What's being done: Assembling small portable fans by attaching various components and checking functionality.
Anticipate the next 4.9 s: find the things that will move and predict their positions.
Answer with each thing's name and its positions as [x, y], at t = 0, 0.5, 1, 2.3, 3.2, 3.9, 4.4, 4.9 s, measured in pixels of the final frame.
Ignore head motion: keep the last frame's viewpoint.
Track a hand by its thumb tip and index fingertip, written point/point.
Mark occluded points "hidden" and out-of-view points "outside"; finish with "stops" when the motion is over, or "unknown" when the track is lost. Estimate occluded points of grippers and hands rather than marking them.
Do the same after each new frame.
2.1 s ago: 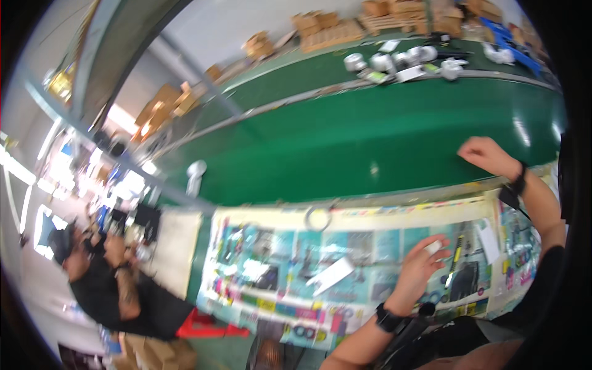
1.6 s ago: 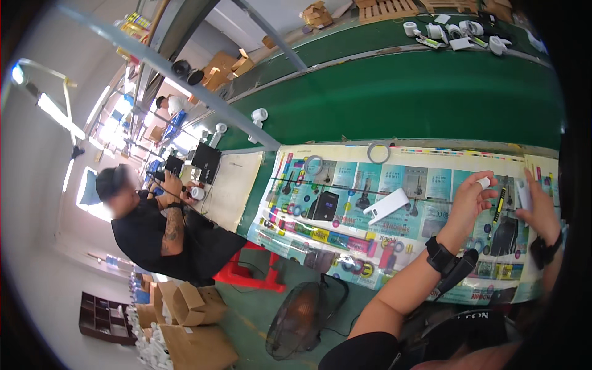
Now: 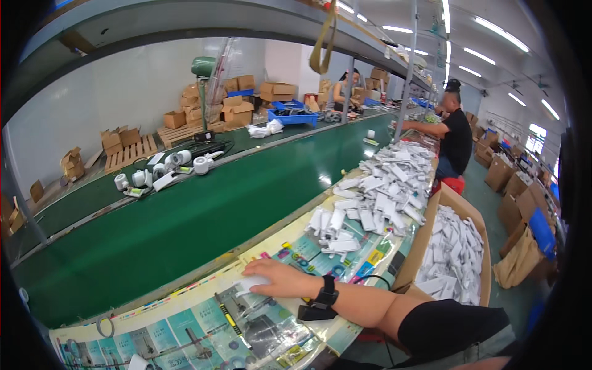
white plastic handle cover: hidden hidden hidden hidden hidden [432, 252] [371, 223] [343, 271]
right hand: [253, 291]/[245, 273] [254, 290]/[246, 274] [258, 289]/[251, 274] [358, 207]/[364, 195] [452, 254]/[464, 255] [437, 256]/[434, 248] [384, 230]/[373, 221] [355, 263]/[339, 240]

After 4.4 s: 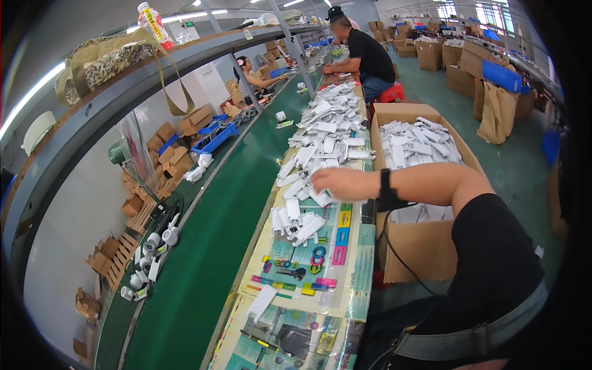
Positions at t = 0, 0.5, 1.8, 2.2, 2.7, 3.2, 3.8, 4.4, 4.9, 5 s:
white plastic handle cover: [320, 195] [323, 249] stops
handful of white plastic covers: hidden hidden hidden hidden hidden hidden [430, 204] [428, 206] [429, 178] [422, 165]
right hand: [336, 192]/[320, 192] [308, 253]/[282, 243] [445, 218]/[426, 191] [441, 219]/[426, 195] [444, 218]/[426, 193] [445, 217]/[428, 193] [447, 220]/[436, 203] [446, 223]/[435, 213] [439, 182]/[423, 175] [430, 168]/[413, 160]

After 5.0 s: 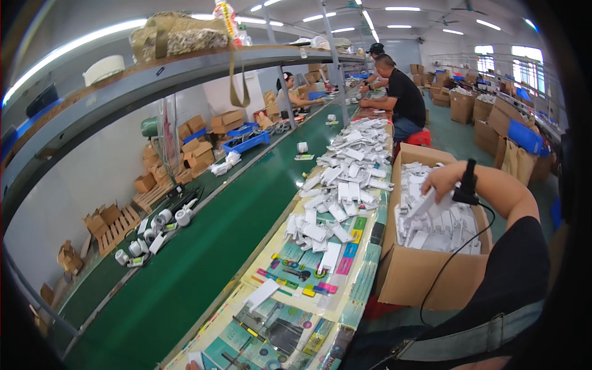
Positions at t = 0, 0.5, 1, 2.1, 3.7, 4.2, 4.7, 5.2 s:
handful of white plastic covers: [431, 203] [330, 208] [325, 216] hidden hidden hidden hidden hidden
handful of white plastic covers: hidden hidden hidden hidden hidden [420, 215] [420, 203] [363, 196]
left hand: outside/[193, 364] outside/[192, 364] outside/[192, 364] outside/[191, 364] outside outside/[184, 367] outside/[189, 366] outside/[191, 367]
right hand: [438, 204]/[424, 196] [339, 210]/[323, 199] [408, 221]/[398, 194] [430, 231]/[418, 220] [419, 201]/[419, 193] [418, 233]/[420, 212] [426, 213]/[423, 201] [364, 195]/[353, 183]

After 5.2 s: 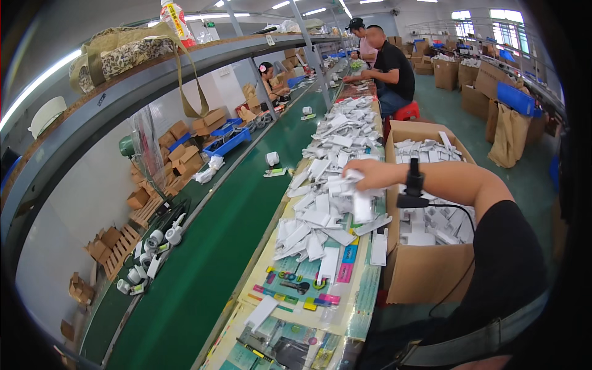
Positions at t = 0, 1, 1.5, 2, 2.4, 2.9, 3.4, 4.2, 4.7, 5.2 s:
white handheld fan with green battery: [274, 165] [274, 165] [274, 165] [274, 165] [274, 165] [274, 165] [274, 165] [274, 165] [274, 165] [264, 188]
white plastic handle cover: hidden outside outside outside outside outside outside outside [289, 362] [289, 362]
white plastic handle cover: hidden hidden hidden hidden hidden [237, 248] [237, 248] [232, 256] [254, 299] [254, 299]
white plastic handle cover: hidden [237, 268] [237, 268] [237, 268] [237, 268] [237, 268] [236, 276] [266, 281] stops
handful of white plastic covers: hidden hidden hidden [436, 185] [371, 199] hidden hidden hidden hidden hidden

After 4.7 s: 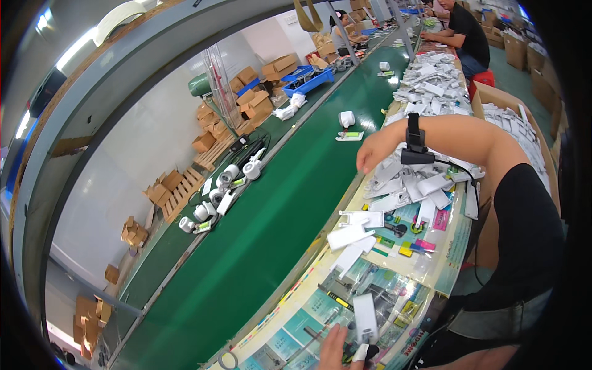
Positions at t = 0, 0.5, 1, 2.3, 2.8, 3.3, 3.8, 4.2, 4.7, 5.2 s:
white handheld fan with green battery: [348, 127] [346, 129] [344, 132] [326, 322] [331, 321] [346, 324] [345, 322] [279, 343] [264, 350] [263, 348]
white plastic handle cover: [365, 317] [365, 317] [365, 317] [365, 317] [365, 317] [365, 317] [365, 317] [373, 314] [339, 276] [337, 275]
left hand: [354, 357]/[341, 334] [340, 357]/[327, 341] [334, 351]/[324, 337] [317, 329]/[319, 320] [332, 331]/[330, 326] [346, 334]/[332, 329] [342, 332]/[339, 327] [282, 340]/[284, 331] [255, 349]/[263, 339] [255, 349]/[262, 338]
right hand: [366, 175]/[360, 172] [354, 146]/[356, 135] [349, 147]/[355, 148] [333, 288]/[315, 294] [336, 289]/[317, 296] [365, 315]/[326, 314] [358, 318]/[320, 305] [384, 309]/[353, 310] [358, 282]/[347, 286] [359, 289]/[342, 286]

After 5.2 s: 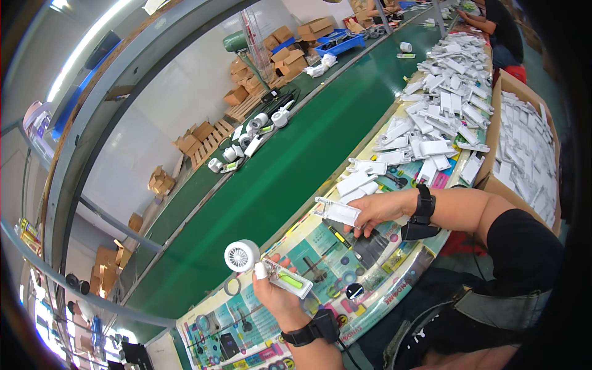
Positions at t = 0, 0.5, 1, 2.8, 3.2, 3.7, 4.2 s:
white handheld fan with green battery: [264, 266] [256, 272] [253, 278] [285, 263] [273, 275] [285, 269] [287, 217]
white plastic handle cover: [339, 212] [317, 229] [297, 272] hidden hidden hidden [248, 288]
white plastic handle cover: [354, 182] [354, 182] [354, 182] [312, 246] [297, 258] [313, 259] [297, 211]
left hand: [257, 267]/[265, 260] [250, 276]/[259, 263] [249, 284]/[256, 266] [289, 263]/[282, 250] [278, 271]/[264, 262] [287, 270]/[280, 256] [287, 260]/[292, 248]
right hand: [355, 227]/[342, 223] [334, 236]/[321, 237] [305, 282]/[300, 282] [319, 253]/[316, 241] [311, 249]/[312, 245] [328, 268]/[335, 256] [298, 207]/[315, 219]

